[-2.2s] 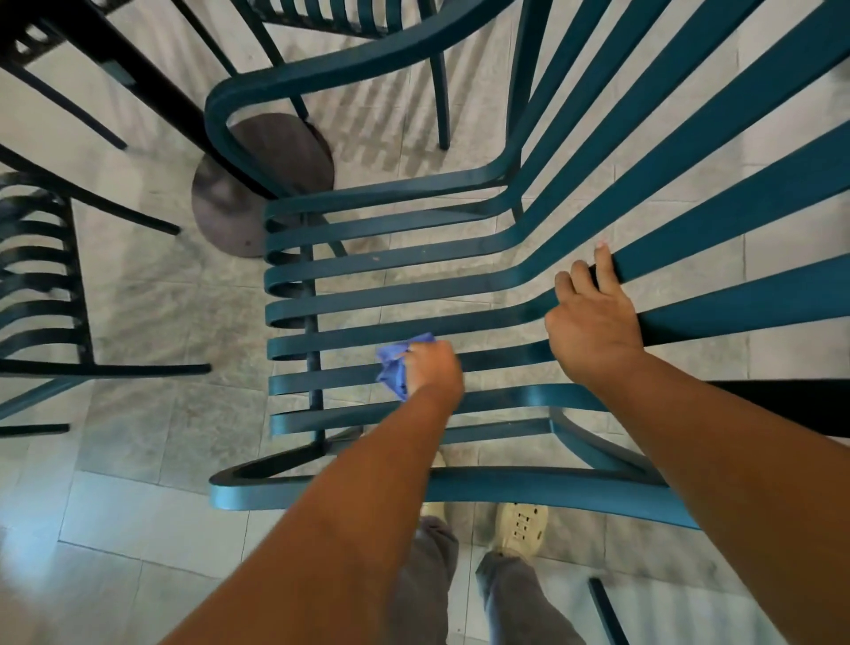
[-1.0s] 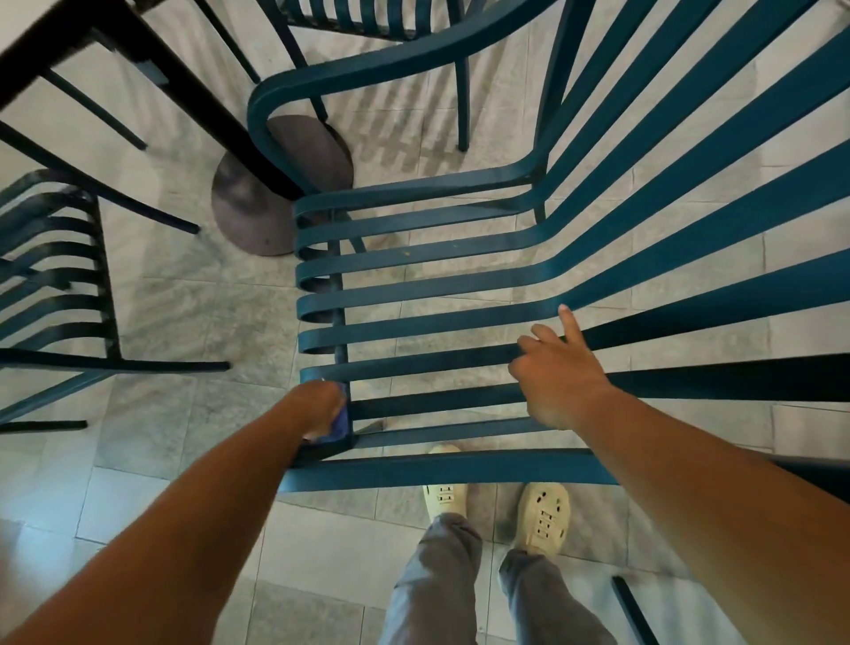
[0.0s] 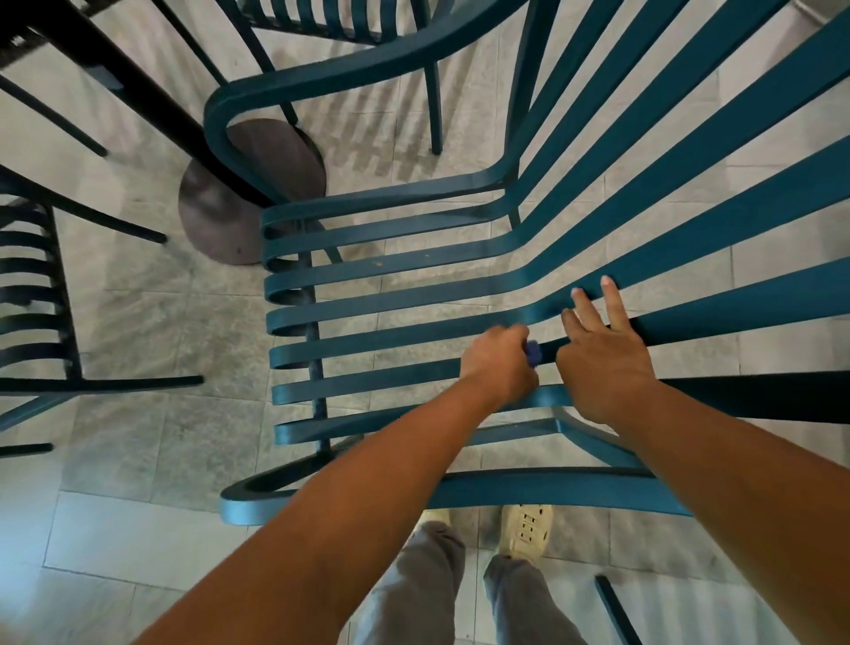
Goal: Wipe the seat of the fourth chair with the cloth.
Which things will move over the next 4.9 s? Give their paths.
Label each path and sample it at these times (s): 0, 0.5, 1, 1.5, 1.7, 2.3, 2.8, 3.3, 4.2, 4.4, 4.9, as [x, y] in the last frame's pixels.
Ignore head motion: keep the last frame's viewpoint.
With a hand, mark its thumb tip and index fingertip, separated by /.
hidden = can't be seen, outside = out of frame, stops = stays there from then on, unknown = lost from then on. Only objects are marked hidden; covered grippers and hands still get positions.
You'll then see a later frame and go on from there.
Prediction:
blue cloth: [531, 352] [426, 353] [328, 376] [511, 330] [502, 267] [320, 297] [294, 266] [413, 243] [271, 277] [284, 229] [413, 219]
left hand: [526, 369]/[526, 355] [416, 368]/[428, 356] [374, 378]/[373, 364] [512, 331]/[506, 325] [501, 293]/[495, 265] [312, 302]/[311, 289] [284, 272]/[283, 257] [431, 261]/[425, 248] [276, 292]/[265, 282] [274, 243]/[271, 236] [456, 215]/[450, 208]
right hand: [568, 382]/[570, 361] [577, 382]/[580, 361] [570, 375]/[573, 353] [553, 366]/[553, 338] [555, 318]/[550, 285] [547, 297]/[553, 274] [541, 271]/[536, 238] [548, 250]/[548, 222] [543, 256]/[538, 224] [538, 257]/[536, 222] [539, 234]/[531, 198]

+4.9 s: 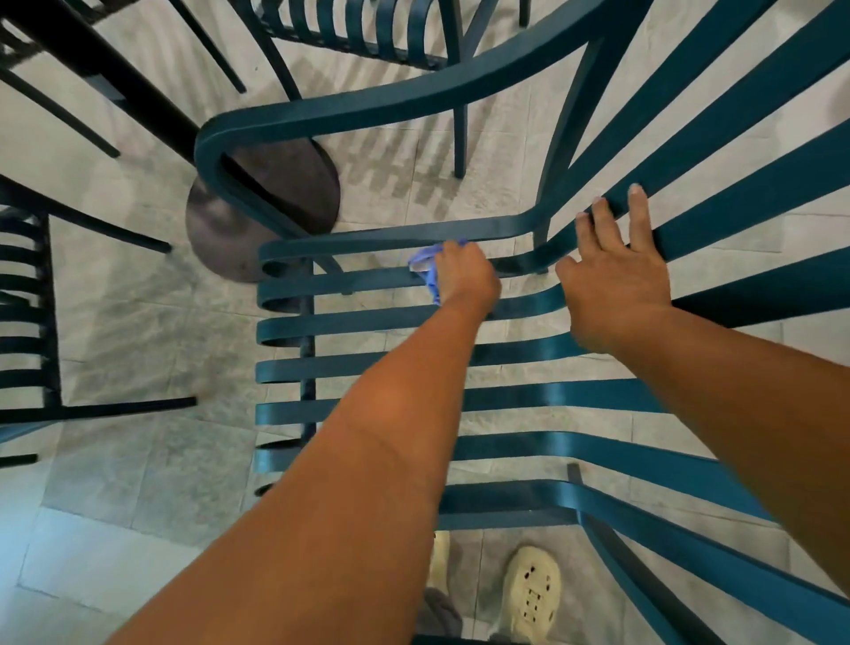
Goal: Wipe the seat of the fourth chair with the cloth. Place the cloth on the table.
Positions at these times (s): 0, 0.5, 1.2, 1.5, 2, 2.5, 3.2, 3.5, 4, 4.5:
blue cloth: [428, 267] [332, 267] [491, 212] [313, 233] [407, 231] [516, 236] [576, 241] [650, 275] [564, 222] outside
left hand: [478, 268]/[471, 258] [342, 292]/[350, 277] [487, 245]/[493, 221] [306, 243]/[307, 237] [448, 241]/[443, 231] [494, 244]/[512, 228] [521, 235]/[553, 163] [596, 218]/[609, 135] unknown
right hand: [577, 309]/[569, 262] [572, 304]/[564, 260] [575, 306]/[563, 259] [575, 304]/[556, 253] [571, 307]/[559, 258] [561, 311]/[559, 275] [681, 110]/[680, 105] [716, 96]/[699, 118] unknown

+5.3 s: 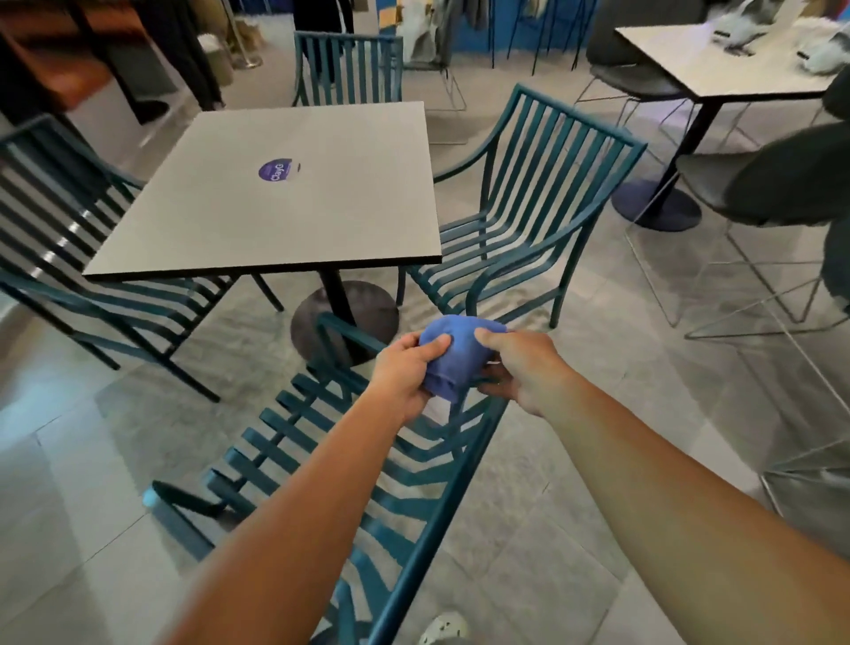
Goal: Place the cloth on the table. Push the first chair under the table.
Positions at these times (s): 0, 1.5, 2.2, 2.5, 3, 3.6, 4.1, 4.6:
blue cloth: [457, 354] [405, 226] stops
teal slatted armchair: [379, 485] [379, 485] [379, 485] [379, 485] [379, 485] [360, 475] stops
left hand: [449, 341]/[445, 340] [392, 226]/[382, 218] [388, 228]/[378, 222] [384, 247]/[377, 241] [402, 362]/[365, 342] [497, 557]/[428, 516] [417, 613]/[394, 583] [385, 593]/[381, 577]
right hand: [471, 334]/[480, 337] [418, 225]/[422, 214] [425, 220]/[427, 210] [405, 244]/[401, 237] [437, 394]/[411, 365] [514, 483]/[478, 441] [498, 446]/[472, 431] [481, 425]/[474, 423]

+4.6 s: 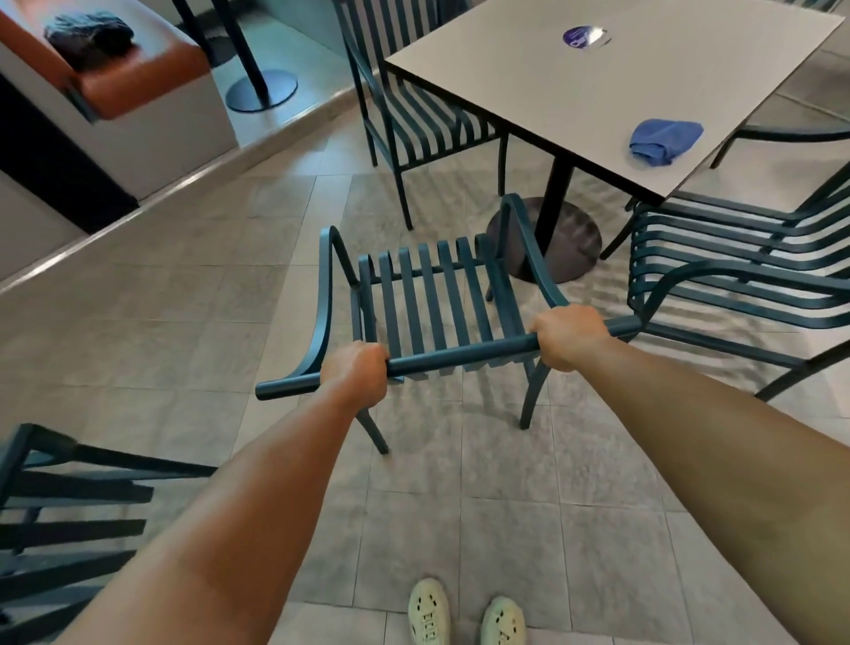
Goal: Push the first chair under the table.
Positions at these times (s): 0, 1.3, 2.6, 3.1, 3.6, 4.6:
teal slatted armchair: [441, 332] [452, 289] [467, 260] [472, 254] [474, 251] [477, 243]
left hand: [375, 376]/[382, 368] [305, 239]/[314, 242] [335, 171]/[341, 178] [345, 164]/[350, 171] [349, 166]/[353, 170] [406, 174]/[421, 174]
right hand: [540, 347]/[537, 342] [427, 296]/[423, 293] [430, 236]/[427, 236] [432, 224]/[434, 225] [439, 222]/[436, 222] [440, 202]/[465, 197]

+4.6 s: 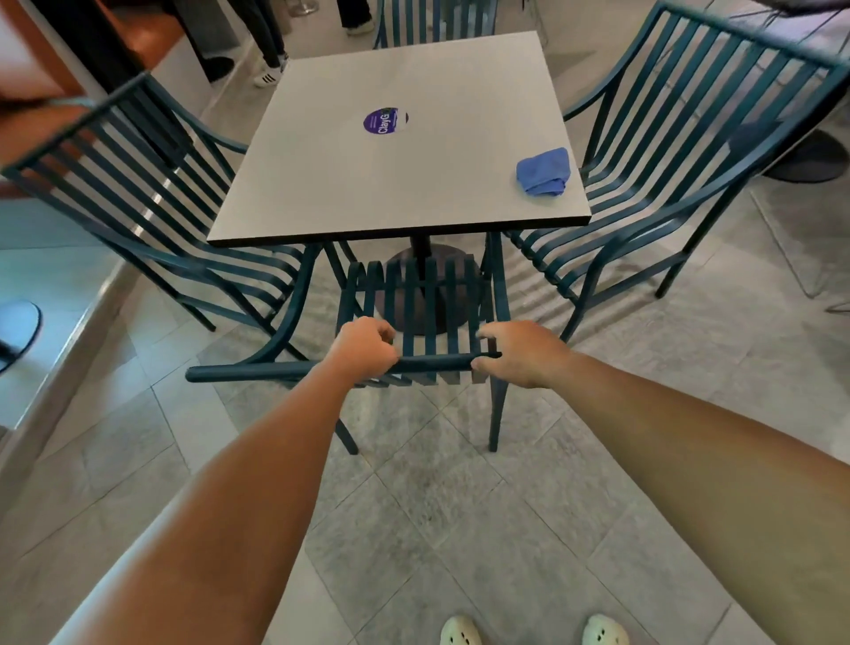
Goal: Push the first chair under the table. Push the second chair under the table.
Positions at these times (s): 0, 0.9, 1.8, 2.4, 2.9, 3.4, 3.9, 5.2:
teal slatted armchair: [418, 339] [559, 219] stops
teal slatted armchair: [637, 193] [637, 193] [637, 193] [637, 193] [630, 174] [612, 188] [610, 195] [581, 196]
left hand: [389, 352]/[396, 338] [742, 305]/[729, 297] [840, 133]/[830, 136] [849, 25]/[794, 52] [819, 37]/[766, 53] [784, 61]/[768, 66] [785, 77]/[769, 81] [740, 111]/[730, 115]
right hand: [470, 358]/[475, 332] outside outside outside/[821, 4] outside [707, 4]/[695, 23] [698, 23]/[690, 34] [696, 46]/[686, 53]

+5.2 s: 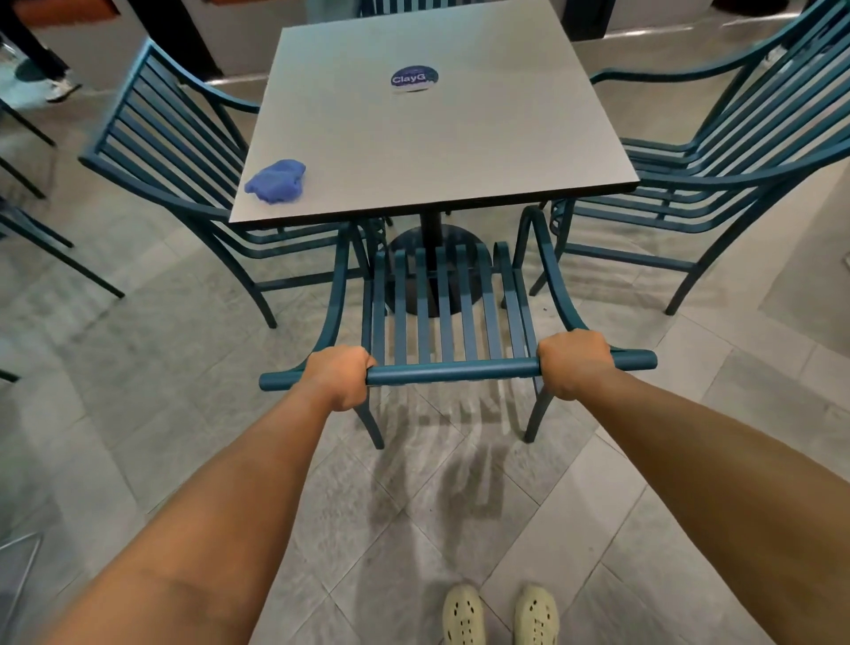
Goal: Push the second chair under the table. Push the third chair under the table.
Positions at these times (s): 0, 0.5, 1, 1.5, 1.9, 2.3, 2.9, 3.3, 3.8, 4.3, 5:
teal slatted armchair: [449, 339] [451, 341] [453, 337] [470, 334] stops
teal slatted armchair: [711, 166] [711, 166] [711, 166] [711, 166] [711, 166] [711, 166] [711, 166] [711, 166] [711, 166] [717, 151] [679, 171]
left hand: [351, 382]/[368, 385] [355, 383]/[374, 383] [368, 388]/[383, 383] [492, 362]/[491, 337] [667, 312]/[643, 294] [773, 275]/[743, 262] [820, 162]/[796, 163] outside/[832, 125] outside/[849, 107] outside/[826, 96] outside/[847, 88]
right hand: [552, 368]/[549, 360] [556, 373]/[553, 364] [570, 374]/[555, 365] [606, 340]/[609, 315] [842, 313]/[819, 284] outside outside outside outside outside outside/[830, 23]

